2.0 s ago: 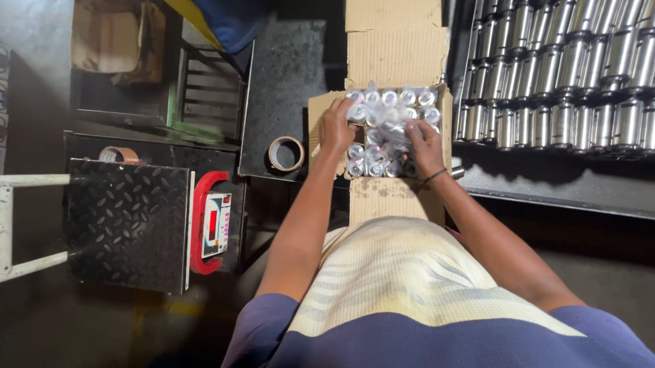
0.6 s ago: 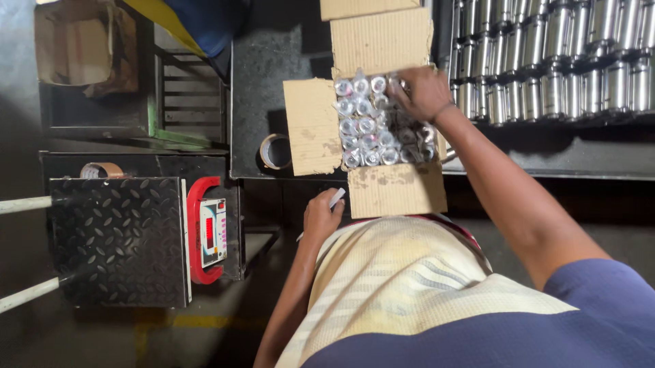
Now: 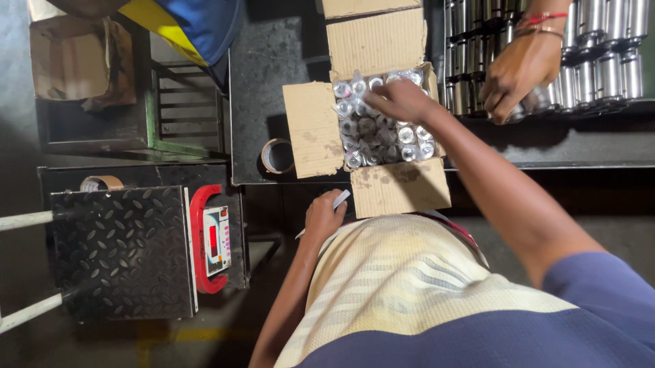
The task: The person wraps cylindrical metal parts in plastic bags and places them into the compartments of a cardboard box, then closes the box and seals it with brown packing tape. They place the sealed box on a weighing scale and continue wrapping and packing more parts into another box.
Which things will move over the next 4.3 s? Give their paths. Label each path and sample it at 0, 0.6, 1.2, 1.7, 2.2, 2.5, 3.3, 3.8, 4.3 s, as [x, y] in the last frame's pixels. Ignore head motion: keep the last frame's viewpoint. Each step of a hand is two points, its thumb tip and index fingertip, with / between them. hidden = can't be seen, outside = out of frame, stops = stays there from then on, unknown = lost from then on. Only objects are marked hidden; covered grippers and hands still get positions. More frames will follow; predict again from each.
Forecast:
white cardboard box of wrapped parts: [385, 121] [383, 120] [359, 162] [355, 170] [362, 169] [370, 167] [365, 170] [365, 170] [367, 175]
brown packing tape roll: [277, 156] [277, 156] [277, 156] [277, 156] [277, 156] [277, 156] [375, 159] [367, 164] [359, 240]
small folded bunch of plastic bags: [340, 199] [357, 168] [290, 155] [329, 178] [342, 174] [331, 200] [329, 198] [353, 191] [353, 254]
left hand: [344, 204]/[343, 197] [374, 169]/[366, 161] [331, 168]/[272, 135] [339, 167]/[345, 136] [346, 164]/[343, 152] [377, 183]/[378, 161] [373, 185]/[370, 161] [384, 173]/[355, 172] [381, 238]/[375, 224]
right hand: [362, 95]/[375, 107] [479, 136]/[442, 143] [399, 110]/[405, 81] [366, 208]/[372, 165] [360, 195]/[364, 138] [303, 156]/[301, 147] [375, 163]/[376, 152] [352, 127]/[357, 125] [322, 133]/[341, 128]

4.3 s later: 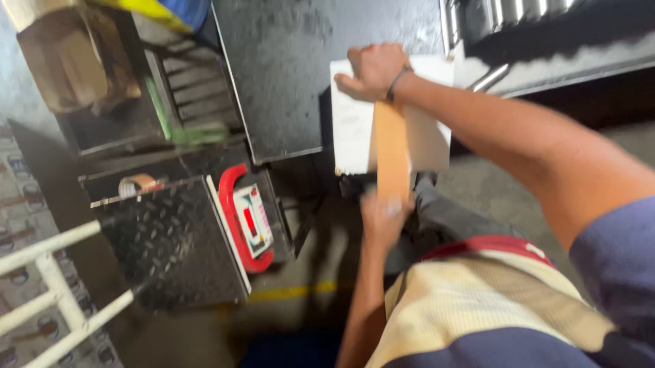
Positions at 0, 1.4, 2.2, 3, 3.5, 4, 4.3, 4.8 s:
white cardboard box of wrapped parts: [392, 118] [416, 103] [380, 109] [199, 183] [192, 190] [312, 221] [491, 276] outside
brown packing tape roll: [394, 194] [302, 145] [240, 162] stops
small folded bunch of plastic bags: [389, 209] [334, 221] hidden [269, 265] [164, 272] [423, 271] [566, 271] outside
left hand: [418, 187]/[410, 172] [335, 191]/[338, 189] [337, 183]/[360, 180] [254, 257]/[261, 255] [155, 259]/[146, 251] [348, 260]/[346, 263] [538, 271]/[541, 271] outside
right hand: [331, 78]/[354, 67] [305, 170]/[304, 162] [376, 19]/[386, 32] [182, 119]/[194, 123] [127, 165]/[142, 171] [253, 267]/[261, 264] [495, 358]/[504, 351] outside

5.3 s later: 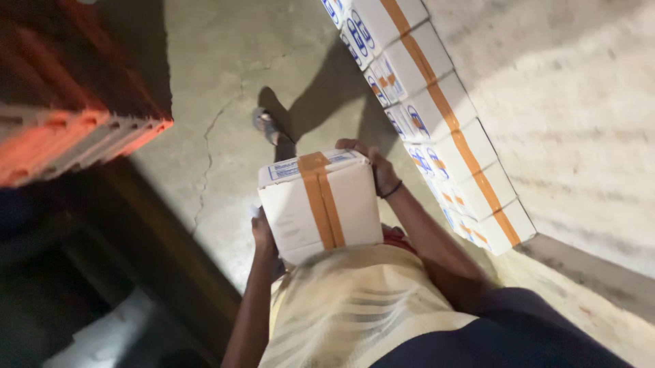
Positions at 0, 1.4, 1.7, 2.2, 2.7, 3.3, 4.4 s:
white cardboard box of wrapped parts: [320, 204] outside outside hidden hidden hidden hidden
small folded bunch of plastic bags: [255, 213] [356, 113] [453, 255] [443, 306] [441, 359] outside outside
left hand: [258, 201]/[272, 192] [359, 92]/[356, 98] [432, 238]/[434, 235] [428, 306]/[429, 298] [422, 365]/[421, 353] outside outside
right hand: [371, 145]/[335, 143] [317, 11]/[326, 16] [343, 112]/[341, 114] [306, 250]/[309, 243] outside outside outside

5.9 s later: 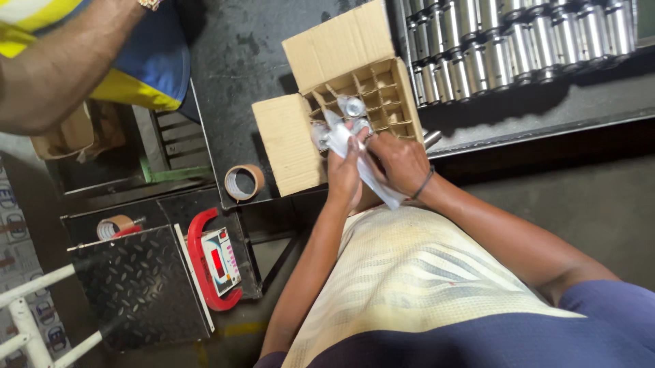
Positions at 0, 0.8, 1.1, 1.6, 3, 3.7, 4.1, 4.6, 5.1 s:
cardboard box with divider compartments: [358, 118] [358, 118] [358, 118] [358, 118] [358, 118] [358, 118] [358, 118] [371, 117] [374, 114]
small folded bunch of plastic bags: [363, 164] [366, 143] [362, 146] [365, 144] [381, 160] [393, 131] [398, 147] hidden hidden
clear plastic bag: hidden [394, 139] [410, 147] [392, 140] hidden hidden hidden hidden [362, 168]
cylindrical metal part: hidden hidden hidden hidden hidden [456, 95] [408, 175] [358, 143] [371, 114]
left hand: [353, 139]/[354, 125] [373, 135]/[375, 116] [384, 132]/[381, 134] [378, 143]/[369, 144] [370, 146]/[367, 142] [382, 142]/[377, 151] [377, 142]/[383, 137] [364, 166]/[357, 163] [361, 157]/[359, 163]
right hand: [371, 146]/[377, 137] [414, 114]/[413, 119] [422, 132]/[429, 132] [482, 90]/[510, 69] [395, 149]/[400, 136] [480, 96]/[465, 110] [417, 153]/[404, 143] [369, 148]/[369, 132] [373, 119]/[373, 110]

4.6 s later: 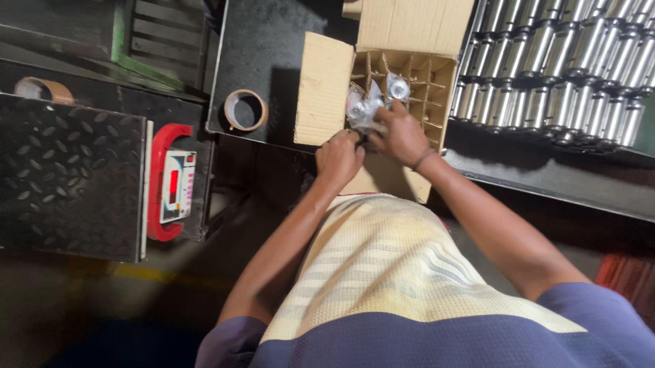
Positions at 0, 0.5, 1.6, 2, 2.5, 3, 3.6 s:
cylindrical metal part: [372, 123] [399, 101] [378, 128] stops
left hand: [363, 148]/[356, 143] [361, 139]/[356, 143] [353, 137]/[351, 133] [343, 100]/[345, 90] [344, 115]/[345, 81] [370, 141]/[357, 137] [354, 138]/[344, 119]
right hand: [373, 133]/[380, 119] [392, 108]/[393, 100] [386, 128]/[398, 125] [366, 164]/[367, 159] [371, 167]/[374, 167] [372, 166]/[373, 152] [365, 174]/[373, 150]

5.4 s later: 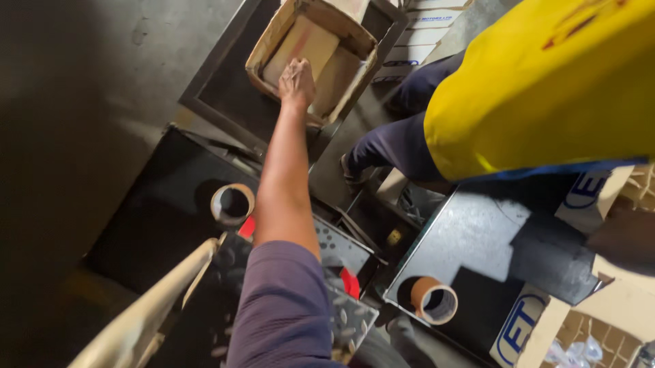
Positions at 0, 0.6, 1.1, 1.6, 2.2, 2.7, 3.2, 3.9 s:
stack of plastic bags with pink print: [307, 56] [312, 60] [358, 116] outside outside outside outside outside
left hand: [307, 75]/[309, 64] [309, 62]/[309, 62] [352, 111]/[351, 101] outside outside outside outside outside/[545, 362]

